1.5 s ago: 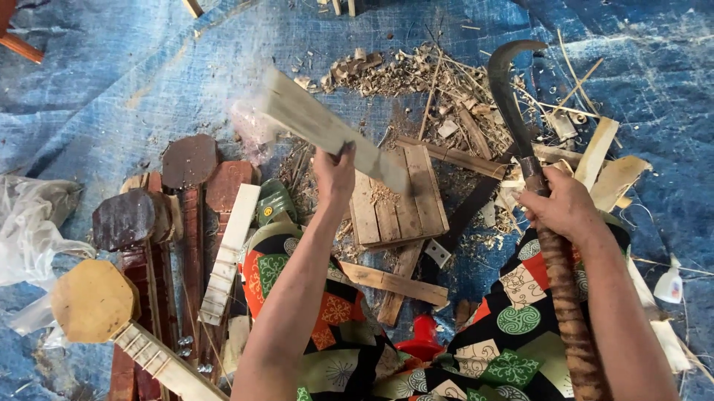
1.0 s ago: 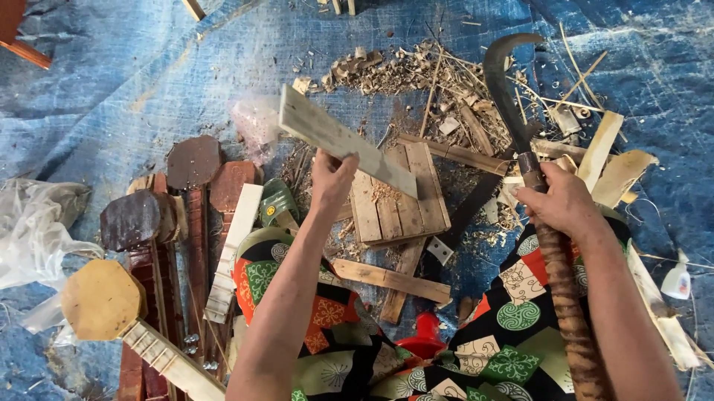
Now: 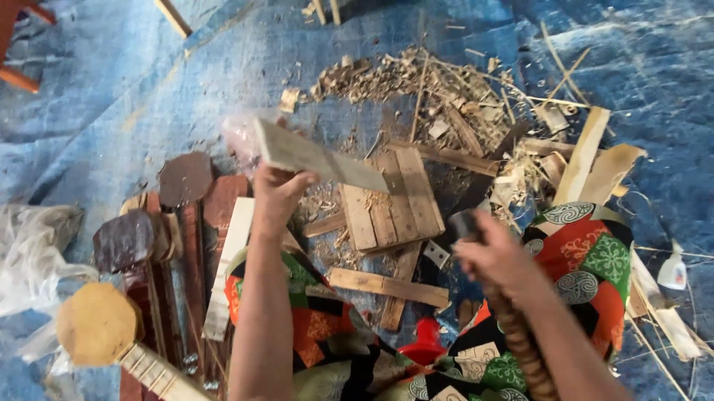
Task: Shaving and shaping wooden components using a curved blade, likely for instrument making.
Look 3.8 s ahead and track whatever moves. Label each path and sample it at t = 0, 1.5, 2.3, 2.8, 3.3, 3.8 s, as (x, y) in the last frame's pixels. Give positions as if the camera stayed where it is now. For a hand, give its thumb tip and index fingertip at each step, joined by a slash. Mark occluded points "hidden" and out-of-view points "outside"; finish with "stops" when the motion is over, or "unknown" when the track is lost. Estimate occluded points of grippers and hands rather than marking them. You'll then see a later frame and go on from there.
pale tapered wooden plank: (319, 159) (301, 165) stops
curved billhook with long wooden handle: (477, 247) (404, 255) (394, 265) (402, 265) (424, 260) (489, 226)
left hand: (320, 180)/(301, 148) (298, 170)/(262, 131) (289, 175)/(250, 135) (291, 175)/(259, 136) (293, 176)/(254, 132) (297, 176)/(260, 137)
right hand: (458, 247)/(456, 224) (390, 263)/(393, 257) (380, 280)/(385, 276) (386, 278)/(390, 272) (404, 263)/(418, 256) (461, 205)/(472, 190)

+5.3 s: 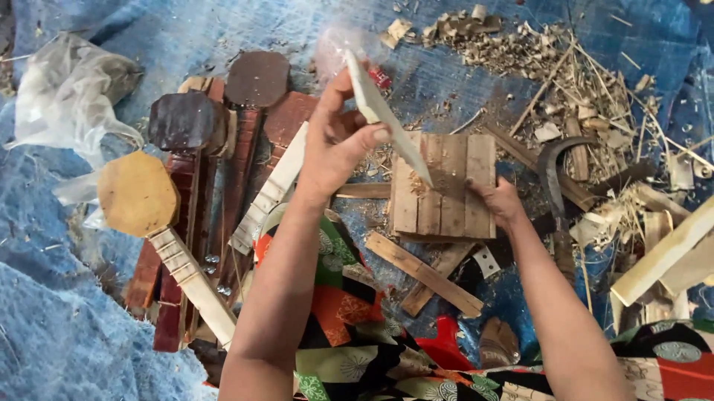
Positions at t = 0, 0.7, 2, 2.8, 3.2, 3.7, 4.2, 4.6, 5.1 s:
pale tapered wooden plank: (386, 120) (393, 121) (395, 125) (385, 142) (381, 147) (391, 149) (396, 150) (396, 144) (391, 140)
curved billhook with long wooden handle: (562, 243) (567, 226) (463, 254) (464, 264) (461, 263) (456, 259) (459, 262) (449, 263) (448, 264)
left hand: (388, 137)/(367, 69) (395, 130)/(367, 69) (402, 142)/(381, 82) (352, 151)/(340, 99) (355, 159)/(342, 97) (370, 159)/(353, 106) (380, 158)/(358, 96) (381, 157)/(364, 99) (382, 143)/(355, 79)
right hand: (472, 183)/(477, 181) (535, 208)/(559, 191) (445, 255)/(450, 252) (431, 268)/(431, 257) (432, 259)/(431, 250) (431, 257)/(433, 252) (432, 257)/(432, 253) (426, 271)/(427, 260) (416, 265)/(424, 258)

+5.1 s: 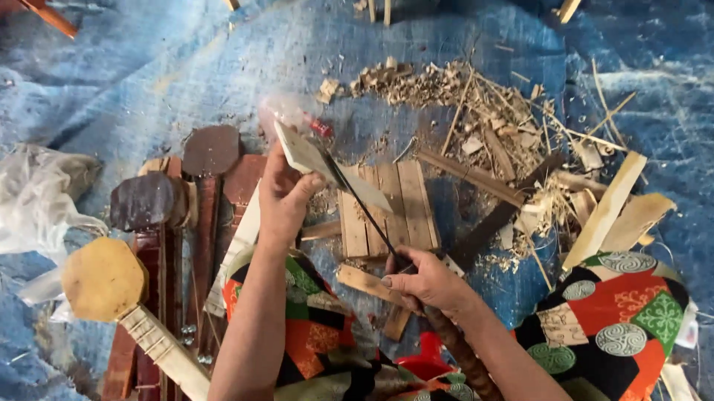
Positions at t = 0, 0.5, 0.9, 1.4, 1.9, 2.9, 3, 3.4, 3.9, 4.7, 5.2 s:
curved billhook with long wooden handle: (408, 272) (422, 262) (411, 278) (410, 269) (410, 272) (413, 274) (419, 269) (415, 267) (411, 275) (412, 270) (420, 281)
left hand: (325, 175)/(292, 128) (304, 165)/(267, 118) (305, 175)/(276, 121) (296, 170)/(268, 121) (292, 173)/(265, 128) (305, 175)/(275, 120) (302, 173)/(269, 122) (298, 168)/(264, 120) (297, 176)/(267, 129) (283, 178)/(254, 138) (289, 165)/(280, 146)
right hand: (382, 280)/(391, 273) (400, 270)/(398, 251) (389, 291)/(378, 266) (394, 285)/(388, 270) (389, 291)/(389, 278) (396, 287)/(397, 272) (397, 282)/(399, 269) (397, 277)/(402, 257) (391, 287)/(395, 271) (397, 280)/(397, 276) (398, 297)/(400, 283)

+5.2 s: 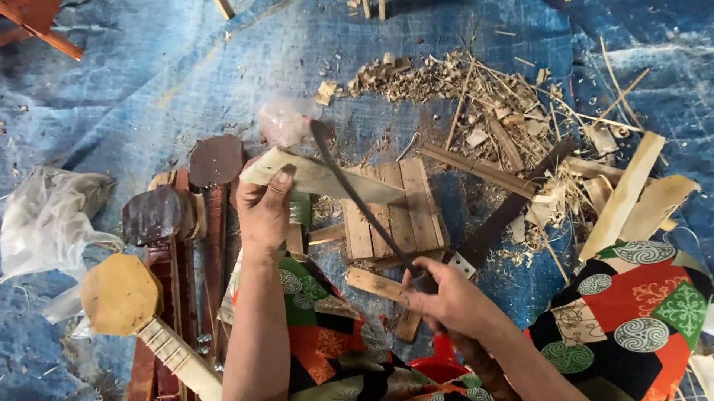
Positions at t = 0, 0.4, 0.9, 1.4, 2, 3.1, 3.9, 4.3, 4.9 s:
curved billhook with long wooden handle: (424, 285) (421, 285) (418, 291) (422, 274) (420, 278) (429, 270) (425, 267) (435, 265) (426, 266)
left hand: (284, 177)/(274, 158) (279, 183)/(270, 163) (271, 178)/(266, 166) (265, 176)/(262, 163) (265, 186)/(263, 173) (265, 179)/(265, 166) (257, 174)/(257, 165) (266, 172)/(264, 162) (277, 164)/(248, 141)
right hand: (402, 303)/(405, 289) (400, 303)/(403, 290) (398, 301)/(406, 297) (400, 287)/(409, 284) (400, 296)/(407, 291) (409, 280)/(415, 279) (405, 277)/(414, 276) (416, 272)/(421, 272) (407, 274)/(411, 266)

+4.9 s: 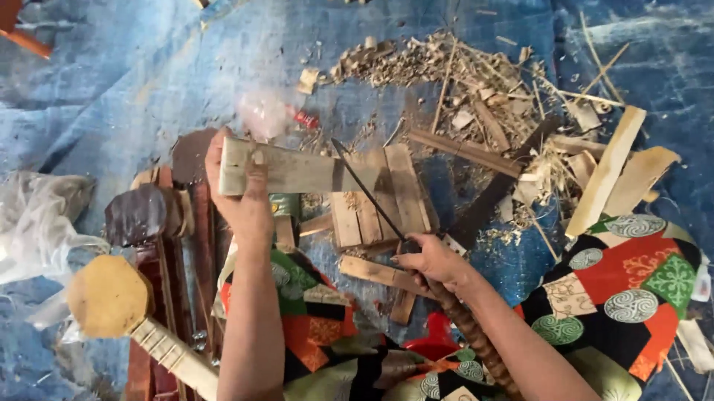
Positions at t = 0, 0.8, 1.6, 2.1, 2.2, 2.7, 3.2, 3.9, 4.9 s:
pale tapered wooden plank: (298, 173) (291, 188) (289, 185) (300, 194) (304, 190) (292, 183) stops
curved billhook with long wooden handle: (414, 252) (385, 283) (390, 267) (377, 281) (382, 273) (397, 263) (394, 267) (389, 270) (411, 259)
left hand: (254, 156)/(222, 133) (217, 170)/(197, 158) (203, 167)/(194, 157) (201, 159)/(197, 151) (203, 157)/(201, 150) (203, 159)/(195, 151) (194, 157)/(189, 152) (202, 158)/(195, 152) (205, 167)/(208, 160)
right hand: (395, 260)/(400, 253) (369, 302)/(371, 292) (371, 285)/(376, 269) (367, 299)/(365, 288) (365, 300)/(367, 291) (379, 278)/(383, 262) (377, 282)/(382, 264) (373, 286)/(380, 271) (389, 272)/(395, 263)

